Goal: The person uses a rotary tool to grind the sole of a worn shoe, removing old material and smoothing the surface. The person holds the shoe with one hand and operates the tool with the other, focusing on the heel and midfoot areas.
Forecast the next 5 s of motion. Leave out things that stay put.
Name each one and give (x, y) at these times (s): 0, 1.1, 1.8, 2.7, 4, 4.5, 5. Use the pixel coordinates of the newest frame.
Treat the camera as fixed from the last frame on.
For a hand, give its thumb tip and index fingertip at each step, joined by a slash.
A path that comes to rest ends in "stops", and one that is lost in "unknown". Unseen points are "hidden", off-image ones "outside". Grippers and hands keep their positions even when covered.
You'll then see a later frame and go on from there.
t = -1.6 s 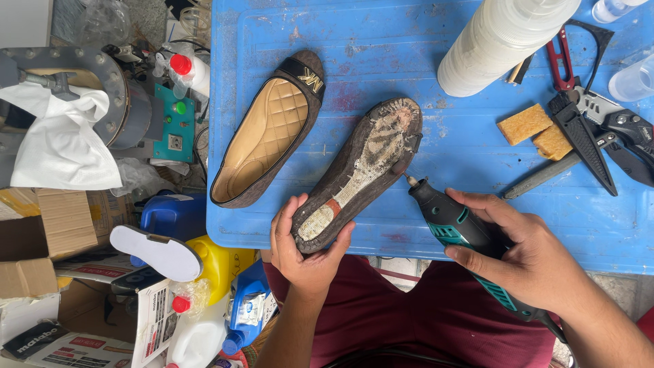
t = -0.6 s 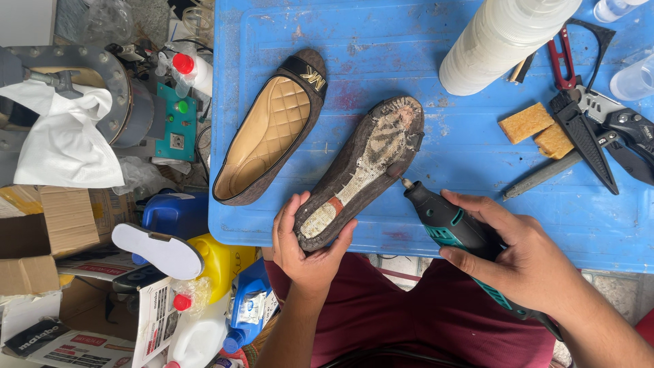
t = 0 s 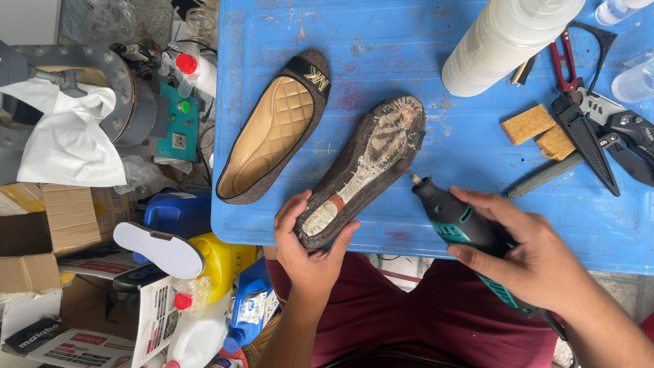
black and teal rotary tool: (475, 241) (479, 238) (471, 247) (464, 253) (465, 252) (474, 248) (480, 242)
left hand: (357, 224)/(299, 199) (368, 223)/(329, 188) stops
right hand: (459, 254)/(458, 196) (459, 250)/(460, 189) (449, 260)/(447, 201) (439, 268)/(436, 205) (443, 266)/(443, 208) (452, 259)/(452, 197) (459, 252)/(459, 193)

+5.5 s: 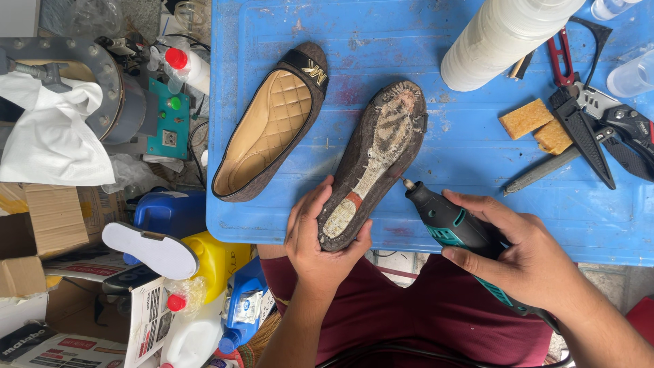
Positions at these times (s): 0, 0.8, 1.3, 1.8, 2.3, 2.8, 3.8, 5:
black and teal rotary tool: (469, 244) (467, 243) (466, 245) (466, 243) (465, 245) (467, 243) (456, 250) (458, 241)
right hand: (448, 255)/(445, 195) (447, 257)/(446, 196) (446, 258)/(446, 199) (443, 258)/(446, 197) (439, 259)/(445, 200) (445, 260)/(452, 199) (434, 269)/(434, 203) (441, 263)/(438, 202)

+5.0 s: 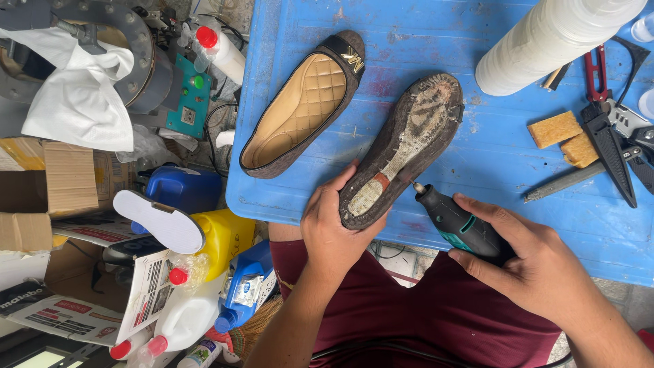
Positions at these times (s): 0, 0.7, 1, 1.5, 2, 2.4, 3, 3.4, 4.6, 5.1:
worn brown flat shoe with stripped sole: (404, 149) (403, 149) (403, 149) (403, 148) (404, 148) (403, 149) (403, 144) (403, 133) stops
black and teal rotary tool: (477, 240) (475, 241) (475, 242) (472, 244) (483, 233) (468, 253) (469, 252) (466, 248) (456, 255) (459, 250)
left hand: (387, 202)/(350, 166) (382, 204)/(351, 166) (382, 204)/(351, 166) (382, 203)/(352, 166) (382, 203)/(352, 167) (384, 197)/(351, 167) (384, 195)/(348, 161) (386, 185)/(348, 151) stops
right hand: (458, 261)/(461, 200) (454, 261)/(457, 201) (454, 263)/(456, 201) (453, 266)/(453, 205) (462, 256)/(469, 195) (448, 275)/(444, 210) (452, 276)/(453, 211) (447, 272)/(448, 209) (438, 277)/(436, 214) (441, 275)/(441, 213)

